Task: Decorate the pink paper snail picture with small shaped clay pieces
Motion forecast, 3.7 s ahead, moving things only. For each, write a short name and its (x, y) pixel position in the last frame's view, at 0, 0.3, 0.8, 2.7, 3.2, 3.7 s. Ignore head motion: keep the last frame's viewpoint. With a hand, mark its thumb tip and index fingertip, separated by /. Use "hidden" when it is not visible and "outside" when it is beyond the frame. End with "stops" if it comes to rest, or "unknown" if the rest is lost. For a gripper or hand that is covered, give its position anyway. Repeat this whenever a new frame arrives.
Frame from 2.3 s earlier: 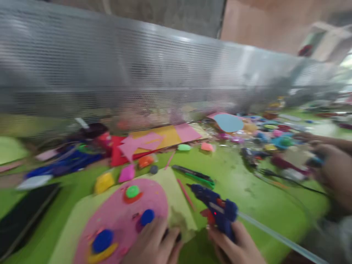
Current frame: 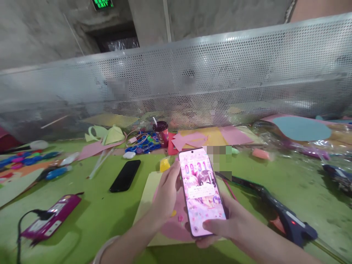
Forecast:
gold-edged smartphone: (202, 192) (202, 195) (202, 194) (187, 185) (151, 179) (129, 175)
left hand: (184, 161)/(191, 166) (186, 165)/(193, 175) (187, 165)/(195, 170) (192, 170)/(182, 159) unknown
right hand: (201, 224)/(192, 190) (203, 230)/(191, 195) (205, 235)/(192, 200) (208, 246)/(205, 184) unknown

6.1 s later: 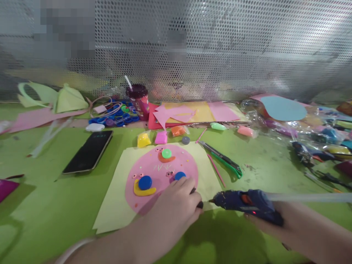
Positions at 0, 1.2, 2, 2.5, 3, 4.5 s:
dark blue hot glue gun: (250, 203) hidden hidden (285, 200) (308, 190) hidden
small black clay heart: (200, 205) (200, 203) (208, 199) stops
left hand: (195, 204)/(196, 208) (198, 204)/(195, 204) (212, 204)/(211, 202) (213, 204)/(211, 204) (214, 199)/(215, 197) (28, 113)/(29, 124)

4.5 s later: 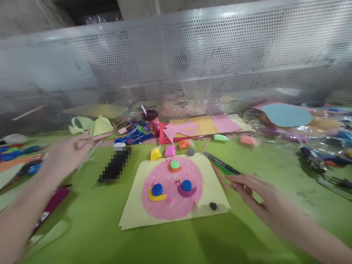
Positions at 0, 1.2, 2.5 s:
green utility knife: (223, 166) hidden (226, 158)
long pink sculpting tool: (220, 178) hidden (230, 181)
left hand: (87, 139)/(85, 146) (196, 226)/(212, 205) (219, 239)/(225, 204)

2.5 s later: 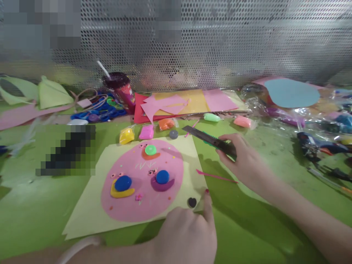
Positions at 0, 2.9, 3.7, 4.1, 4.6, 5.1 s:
gold-edged smartphone: (67, 152) (56, 143) (58, 145) (40, 147) (11, 149) (11, 149)
green utility knife: (216, 143) (245, 152) (246, 155) (248, 155) stops
left hand: (194, 234)/(206, 195) (86, 140)/(61, 154) (89, 146)/(70, 152) unknown
right hand: (219, 149)/(220, 142) (228, 145)/(224, 161) (229, 147)/(223, 165) (227, 158)/(223, 168) (235, 152)/(225, 165) (235, 153)/(224, 167)

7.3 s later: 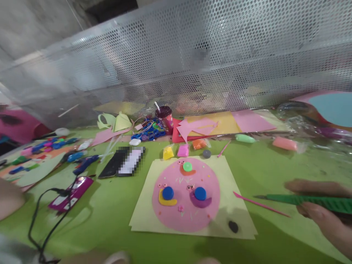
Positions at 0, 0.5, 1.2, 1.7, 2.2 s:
green utility knife: (308, 202) (295, 195) (291, 185) stops
long pink sculpting tool: (261, 205) (261, 205) (261, 205) (261, 205) (264, 188)
right hand: (293, 193)/(289, 188) (265, 183)/(255, 170) (262, 178)/(259, 169) unknown

